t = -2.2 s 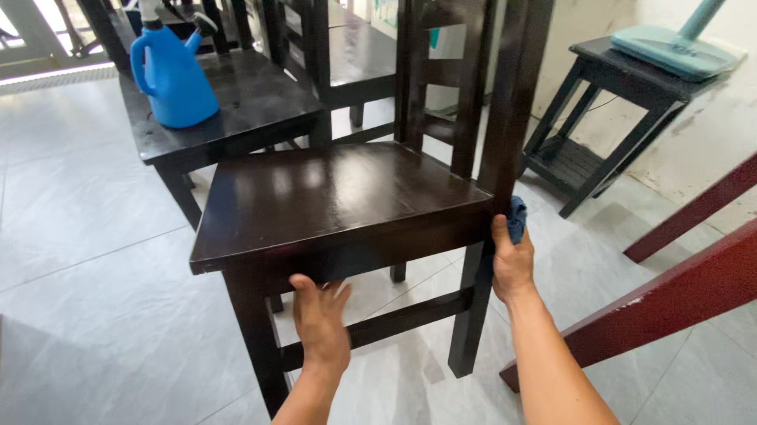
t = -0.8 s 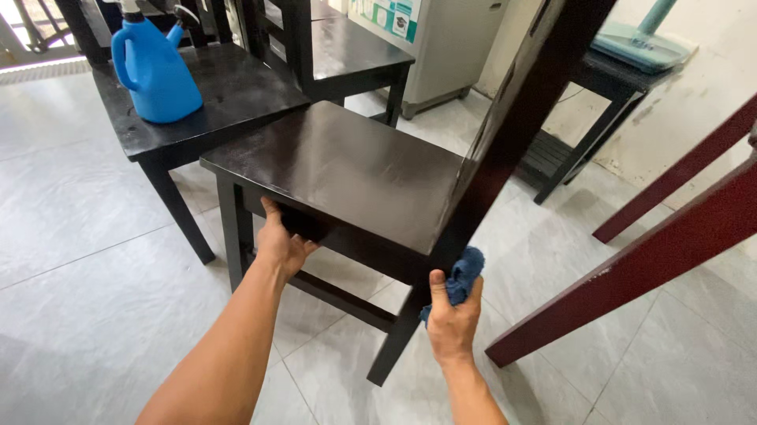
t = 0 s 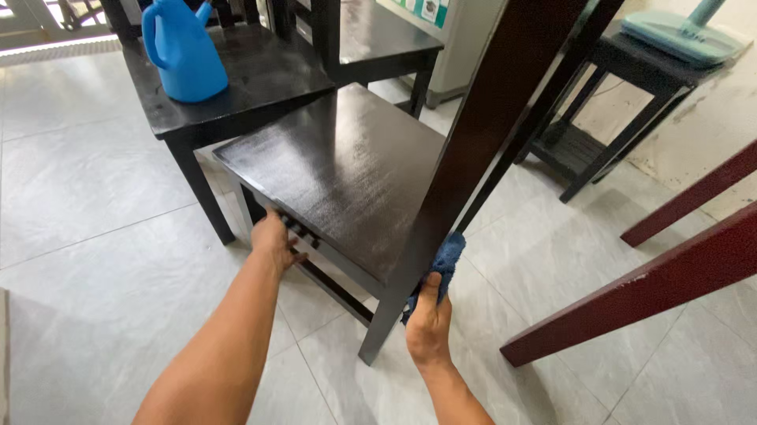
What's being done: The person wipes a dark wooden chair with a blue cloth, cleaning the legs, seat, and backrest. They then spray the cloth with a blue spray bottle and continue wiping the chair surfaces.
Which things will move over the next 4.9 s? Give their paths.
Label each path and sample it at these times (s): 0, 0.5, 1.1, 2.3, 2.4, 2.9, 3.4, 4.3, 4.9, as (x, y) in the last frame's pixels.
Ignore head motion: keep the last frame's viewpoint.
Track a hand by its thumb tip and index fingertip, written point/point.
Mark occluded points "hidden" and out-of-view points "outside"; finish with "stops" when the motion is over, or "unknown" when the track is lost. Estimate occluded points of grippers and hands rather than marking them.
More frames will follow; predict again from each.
dark wooden chair: (384, 201) (391, 187) (405, 181) (440, 160) (436, 155) (428, 131) (422, 134) (421, 140) (426, 127)
blue cloth: (444, 260) (469, 229) (481, 213) (430, 158) (422, 140) (356, 191) (384, 191) (398, 188) (394, 181)
left hand: (272, 212)/(283, 219) (402, 225)/(419, 206) (461, 254)/(428, 230) (340, 165)/(345, 183) (330, 139)/(338, 159) (322, 140)/(308, 124) (314, 128)/(309, 142) (305, 123)/(305, 155) (297, 98)/(302, 145)
right hand: (439, 281)/(408, 279) (442, 275)/(457, 228) (490, 206)/(473, 199) (395, 143)/(405, 163) (382, 123)/(400, 153) (349, 224)/(347, 196) (378, 213)/(394, 175) (393, 219)/(406, 162) (415, 215)/(404, 159)

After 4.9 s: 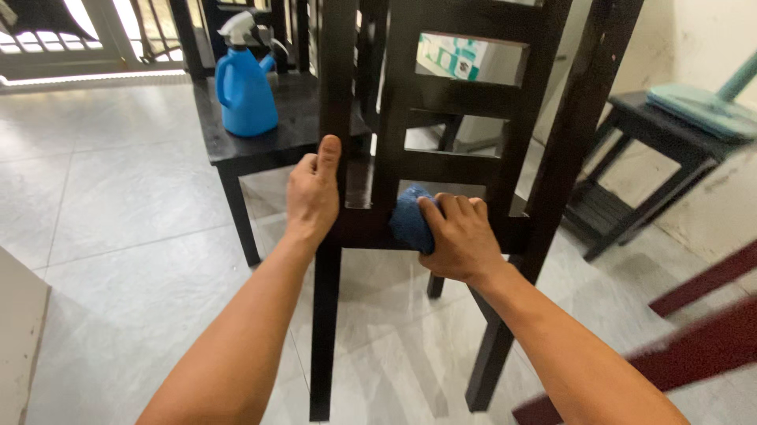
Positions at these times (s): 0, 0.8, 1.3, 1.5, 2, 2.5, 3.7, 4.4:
dark wooden chair: (444, 171) (453, 153) (449, 148) (445, 152) (451, 149) (445, 181) (445, 183) (431, 181)
blue cloth: (412, 217) (418, 201) (407, 192) (394, 178) (354, 182) (357, 213) (345, 244) (486, 203)
left hand: (332, 140)/(331, 180) (339, 169)/(338, 185) (338, 174)/(332, 162) (331, 173)/(323, 159) (333, 182)/(339, 167) (339, 206)/(340, 188) (333, 228)/(345, 226) (323, 226)/(333, 219)
right hand: (429, 250)/(422, 198) (434, 240)/(426, 187) (396, 222)/(414, 173) (360, 217)/(371, 178) (363, 217)/(362, 191) (345, 236)/(358, 207) (343, 254)/(340, 257) (478, 223)/(483, 202)

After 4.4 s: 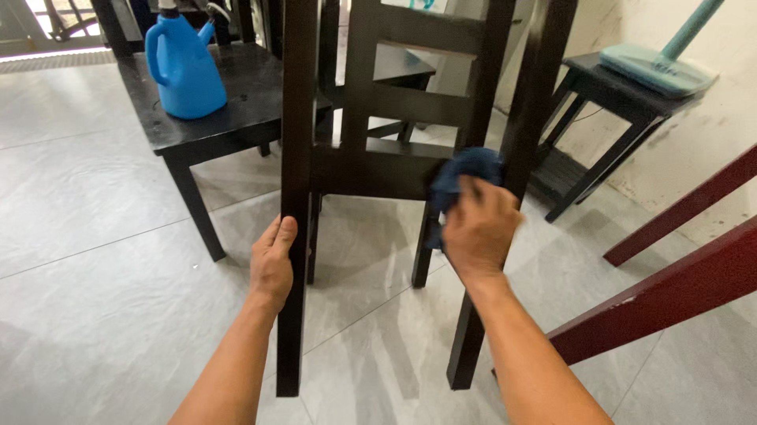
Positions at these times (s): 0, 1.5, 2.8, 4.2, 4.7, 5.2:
blue cloth: (461, 179) (475, 179) (457, 367) (476, 363) (525, 169) (475, 349)
left hand: (290, 218)/(299, 208) (430, 203)/(418, 151) (515, 248)/(502, 234) (509, 240)/(492, 229) (501, 245)/(485, 231) (503, 243)/(484, 228)
right hand: (454, 201)/(458, 178) (474, 208)/(479, 182) (473, 387)/(466, 374) (495, 351)/(474, 355) (545, 151)/(523, 156) (487, 345)/(486, 331)

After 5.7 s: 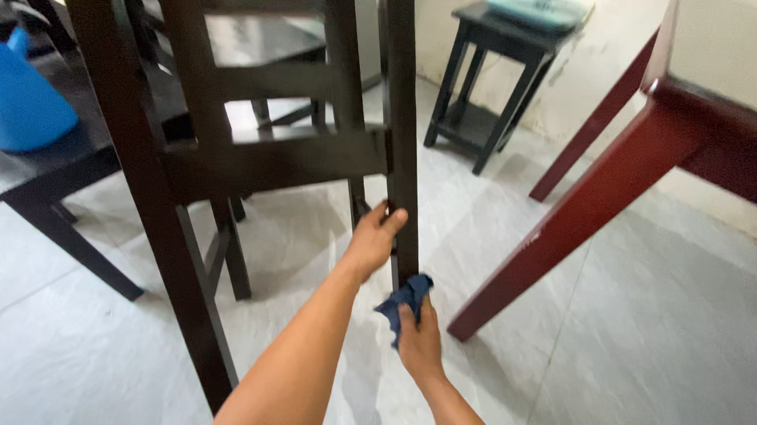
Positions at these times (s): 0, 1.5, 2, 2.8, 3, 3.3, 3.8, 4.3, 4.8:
dark wooden chair: (278, 156) (288, 142) (282, 105) (275, 97) (279, 101) (269, 98) (265, 100) (283, 108) (291, 111)
blue cloth: (405, 302) (409, 215) (345, 146) (274, 114) (345, 116) (289, 77) (267, 4) (171, 56) (83, 112)
left hand: (405, 212)/(390, 200) (279, 168)/(248, 132) (174, 148)/(110, 124) (135, 147)/(132, 128) (135, 146)/(134, 127) (127, 149)/(127, 130) (124, 150)/(124, 133) (130, 152)/(129, 135) (88, 168)/(146, 147)
right hand: (409, 299)/(420, 285) (411, 208)/(405, 213) (323, 171)/(336, 135) (297, 126)/(276, 102) (350, 118)/(347, 90) (300, 65)/(301, 39) (287, 52)/(262, 6) (191, 103)/(163, 68) (88, 161)/(77, 121)

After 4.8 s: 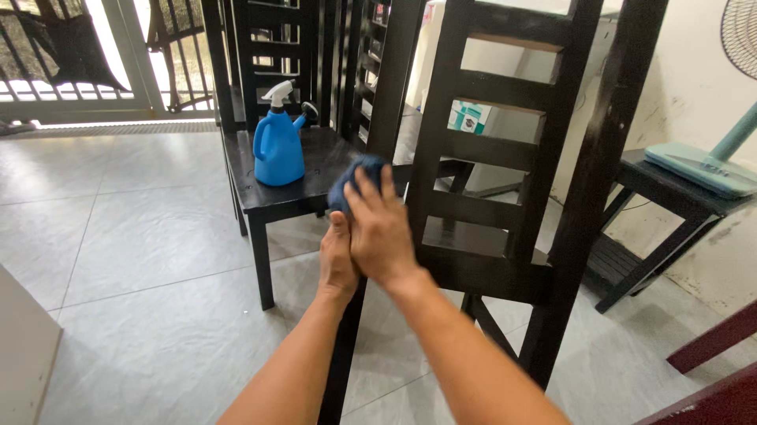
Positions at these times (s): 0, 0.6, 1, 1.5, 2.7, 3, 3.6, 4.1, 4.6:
dark wooden chair: (473, 210) (466, 211) (462, 209) (463, 198) (509, 78) (519, 64) outside outside outside
blue cloth: (355, 183) (501, 286) (507, 291) (544, 245) outside outside outside outside outside
left hand: (334, 214)/(361, 207) (353, 218)/(356, 206) (349, 214)/(354, 203) (350, 201)/(352, 192) outside outside outside outside outside
right hand: (344, 212)/(350, 187) (508, 295)/(504, 273) (512, 305)/(515, 281) (549, 259)/(556, 237) outside outside outside outside outside

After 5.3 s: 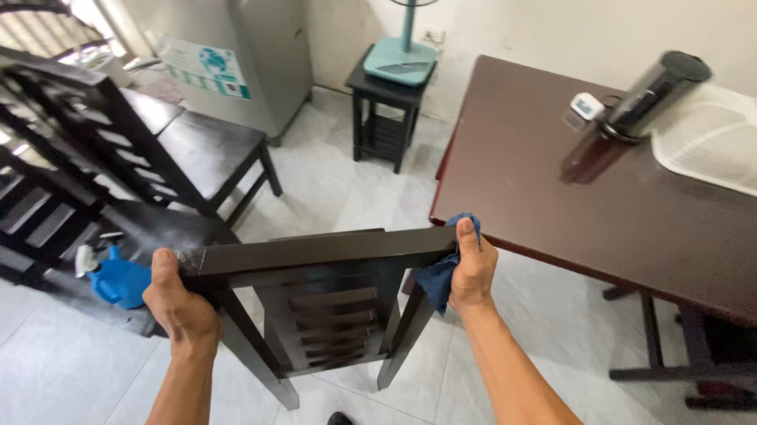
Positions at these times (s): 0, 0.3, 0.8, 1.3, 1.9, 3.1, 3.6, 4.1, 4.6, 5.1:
dark wooden chair: (331, 307) (367, 329) (421, 355) (484, 368) (563, 370) (734, 326) (752, 325) outside (749, 320) (736, 318)
blue cloth: (444, 272) (485, 302) (538, 344) (624, 378) (718, 403) outside outside outside outside outside
left hand: (159, 252)/(190, 261) (204, 253)/(234, 254) (273, 244)/(294, 247) (365, 238)/(375, 260) (458, 252)/(462, 274) (629, 250)/(620, 266) (655, 253)/(639, 269) (667, 259)/(645, 273) (672, 260)/(655, 268) (681, 259)/(654, 268)
right hand: (468, 222)/(449, 236) (518, 248)/(494, 268) (586, 293)/(552, 303) (689, 331)/(644, 326) outside/(747, 366) outside outside outside outside outside

